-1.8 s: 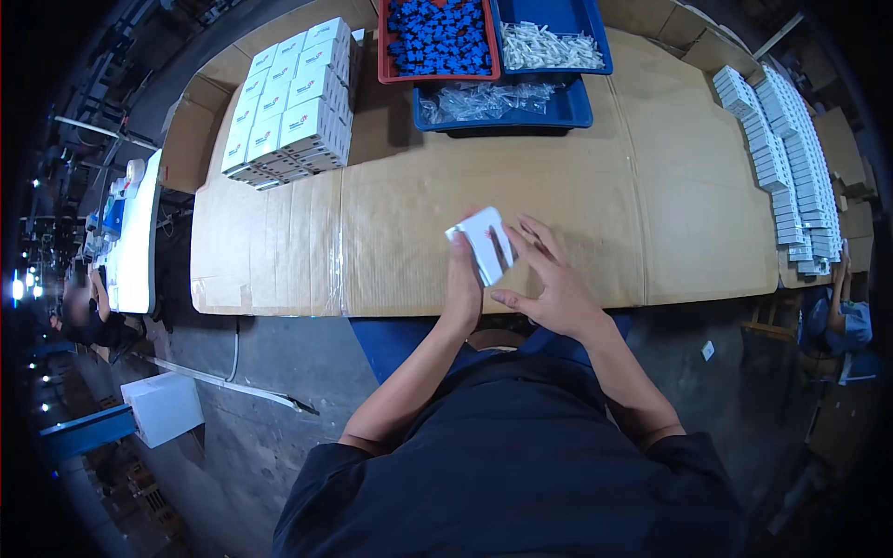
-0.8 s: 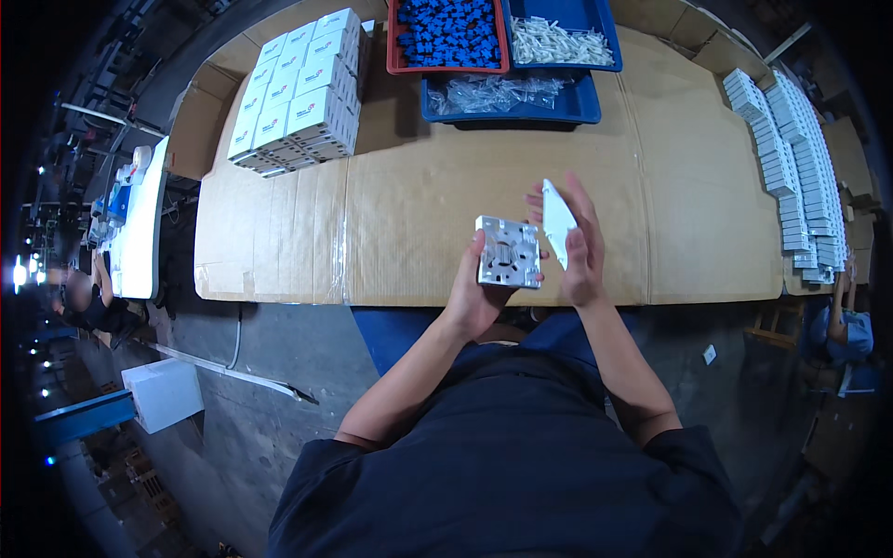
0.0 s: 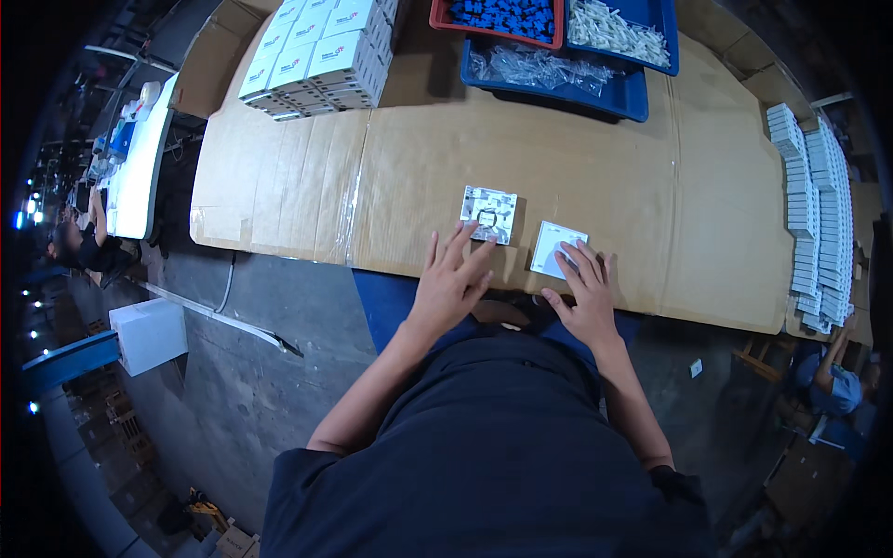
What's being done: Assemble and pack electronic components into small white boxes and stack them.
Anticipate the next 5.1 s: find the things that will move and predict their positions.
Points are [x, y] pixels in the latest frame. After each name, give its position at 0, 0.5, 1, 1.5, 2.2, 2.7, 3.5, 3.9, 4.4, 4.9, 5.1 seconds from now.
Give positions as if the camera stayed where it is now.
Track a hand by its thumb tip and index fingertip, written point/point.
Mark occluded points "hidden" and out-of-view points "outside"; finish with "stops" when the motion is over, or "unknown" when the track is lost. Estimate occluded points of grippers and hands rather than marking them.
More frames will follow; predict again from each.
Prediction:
white plastic socket base: [488, 215] [492, 183] stops
white square cover plate: [560, 251] [568, 209] stops
small clear plastic bag: hidden hidden hidden [571, 69] [553, 217] [561, 215] [539, 204] [524, 214] [527, 220] [518, 212] [523, 211]
left hand: [486, 274]/[493, 238] [507, 246]/[496, 204] [503, 249]/[486, 204] [502, 250]/[488, 212] [526, 211]/[537, 216] [515, 218]/[526, 222] [527, 224]/[528, 222] [525, 227]/[529, 221] [529, 235]/[523, 230] [518, 232]/[514, 225] [519, 232]/[520, 223]
right hand: [546, 291]/[560, 257] [557, 241]/[568, 213] [543, 101]/[555, 92] [560, 81]/[571, 80] [585, 219]/[591, 206] [591, 197]/[572, 208] [545, 226]/[546, 217] [531, 236]/[528, 216] [540, 226]/[535, 218] [531, 231]/[529, 223] [531, 230]/[527, 223]

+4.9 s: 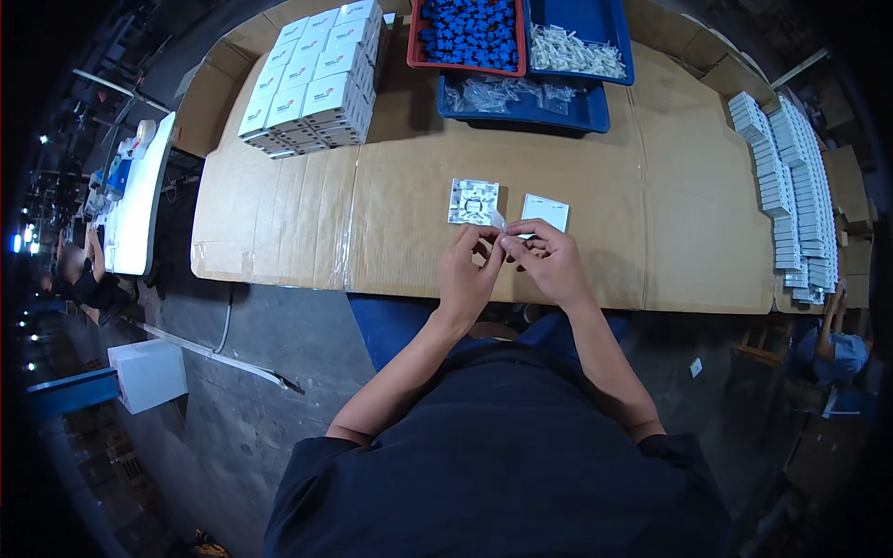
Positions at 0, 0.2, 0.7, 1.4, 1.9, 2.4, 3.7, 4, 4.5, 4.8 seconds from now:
small clear plastic bag: [498, 225] [503, 223] [509, 219] [507, 235] [511, 250] [503, 247] [507, 262] [507, 261] [507, 244] [506, 243]
left hand: [500, 242]/[496, 236] [501, 242]/[501, 234] [507, 236]/[504, 237] [500, 234]/[497, 220] [506, 268]/[509, 232] [512, 266]/[507, 239] [507, 255]/[517, 273] [508, 235]/[527, 260] [501, 221]/[526, 244] [502, 221]/[531, 242]
right hand: [511, 239]/[509, 233] [512, 239]/[508, 234] [523, 226]/[526, 216] [518, 238]/[512, 230] [515, 245]/[520, 238] [532, 227]/[504, 238] [516, 248]/[497, 244] [541, 202]/[530, 201] [600, 48]/[595, 47] [598, 54]/[594, 52]

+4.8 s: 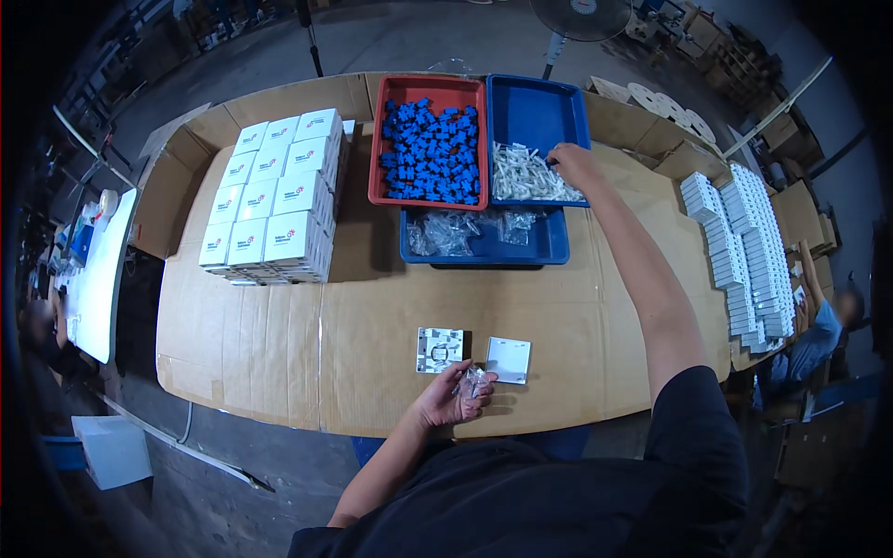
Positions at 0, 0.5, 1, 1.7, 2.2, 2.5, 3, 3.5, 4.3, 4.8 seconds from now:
small clear plastic bag: [472, 381] [480, 383] [477, 385] [473, 358] [476, 367] [474, 366] [463, 374] [466, 389] [462, 390] [474, 355]
small metal screw: hidden hidden [558, 151] [492, 333] hidden hidden hidden hidden hidden hidden
white wall plug: hidden hidden hidden hidden hidden hidden hidden hidden [561, 158] [521, 297]
left hand: [467, 360]/[495, 378] [471, 361]/[502, 374] [472, 362]/[501, 375] [459, 332]/[492, 345] [463, 342]/[487, 354] [466, 341]/[483, 352] [449, 349]/[478, 362] [454, 365]/[482, 382] [454, 367]/[482, 384] [465, 328]/[498, 341]
right hand: [555, 166]/[552, 163] [555, 165]/[555, 164] [563, 153]/[563, 144] [499, 333]/[498, 325] [483, 353]/[473, 351] [475, 354]/[468, 358] [510, 250]/[505, 251] [543, 155]/[534, 150] [563, 168]/[559, 154] [527, 300]/[526, 291]

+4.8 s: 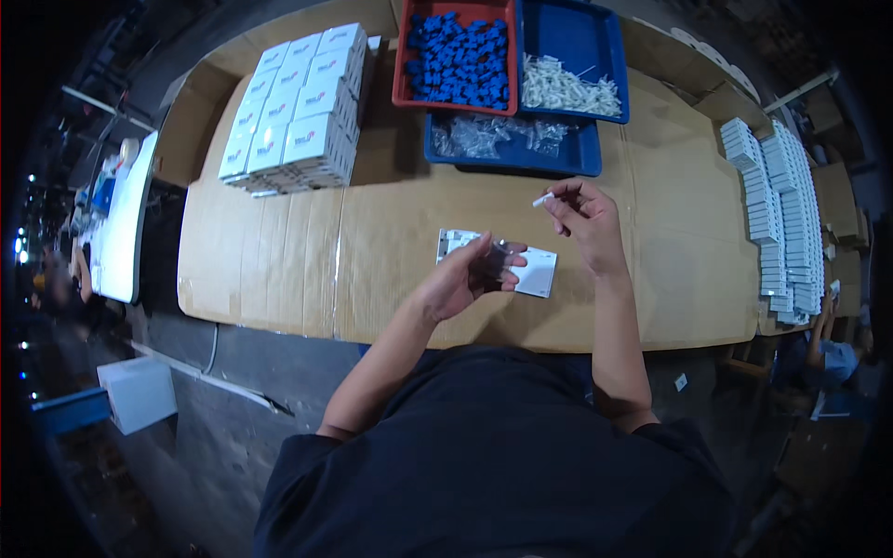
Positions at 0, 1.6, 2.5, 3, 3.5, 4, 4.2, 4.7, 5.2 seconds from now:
small clear plastic bag: [493, 262] [500, 260] [497, 301] [494, 300] [493, 296] [487, 250] [481, 252] [480, 265] [482, 263]
small metal screw: hidden hidden hidden hidden [619, 63] [547, 184] [502, 222] hidden hidden
left hand: [484, 232]/[519, 250] [494, 239]/[516, 249] [488, 278]/[516, 297] [486, 276]/[513, 292] [484, 278]/[510, 289] [469, 228]/[503, 238] [465, 228]/[498, 238] [473, 241]/[495, 251] [472, 236]/[497, 245]
right hand: [550, 203]/[548, 195] [503, 243]/[491, 254] [585, 81]/[583, 79] [583, 82]/[581, 81] [625, 66]/[619, 56] [556, 181]/[554, 174] [513, 218]/[510, 212] [493, 254]/[484, 252] [488, 241]/[481, 239]

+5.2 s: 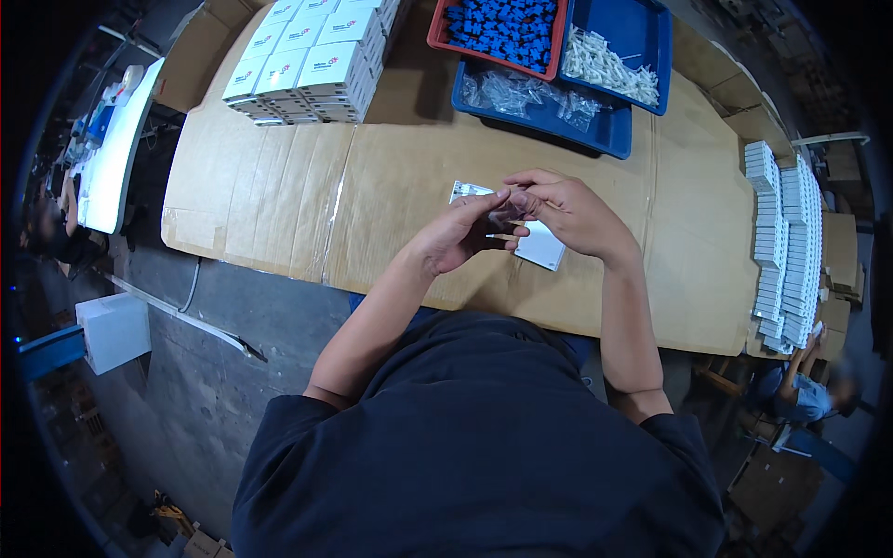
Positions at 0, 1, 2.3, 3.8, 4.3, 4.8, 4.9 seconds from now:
left hand: [500, 189]/[523, 204] [495, 197]/[516, 209] [499, 210]/[526, 229] [498, 193]/[518, 204] [495, 194]/[517, 204] [488, 203]/[514, 218] [489, 207]/[513, 221]
right hand: [519, 197]/[507, 194] [511, 190]/[500, 201] [606, 37]/[604, 32] [520, 200]/[510, 205] [515, 196]/[502, 201] [606, 108]/[605, 108] [622, 97]/[623, 96]

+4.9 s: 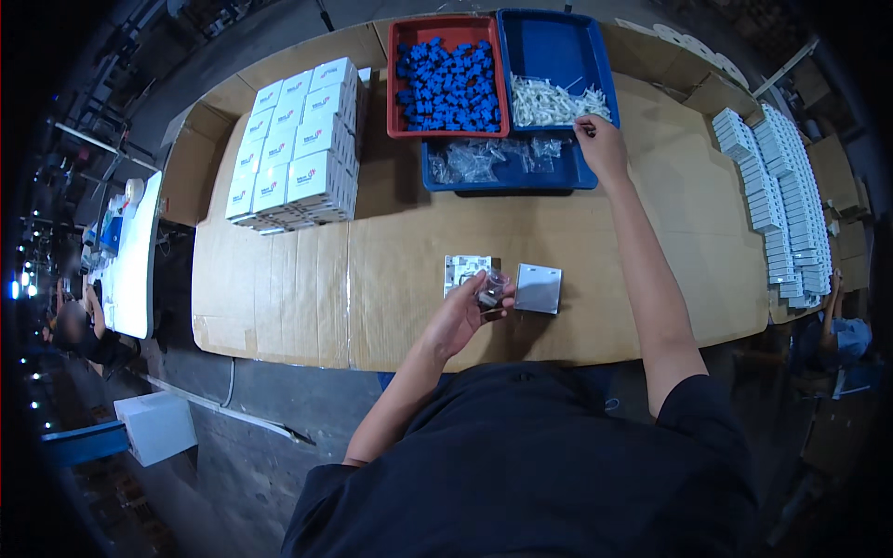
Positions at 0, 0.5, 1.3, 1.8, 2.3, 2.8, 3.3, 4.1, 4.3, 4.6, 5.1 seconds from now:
small clear plastic bag: [493, 290] [489, 289] [496, 280] [478, 272] stops
thin white cable tie: hidden hidden [620, 114] [519, 238] [486, 259] hidden hidden hidden hidden hidden hidden
left hand: [477, 272]/[503, 279] [475, 272]/[503, 278] [480, 261]/[511, 268] [461, 252]/[493, 254] [467, 257]/[494, 258] [463, 257]/[487, 259] [484, 272]/[498, 274] [476, 260]/[478, 256] stops
right hand: [573, 127]/[575, 124] [573, 119]/[576, 116] [625, 140]/[612, 137] [541, 243]/[540, 234] [500, 260]/[496, 251] [493, 268]/[487, 263] [499, 264]/[497, 250] [501, 260]/[497, 253] [500, 259]/[496, 253] stops

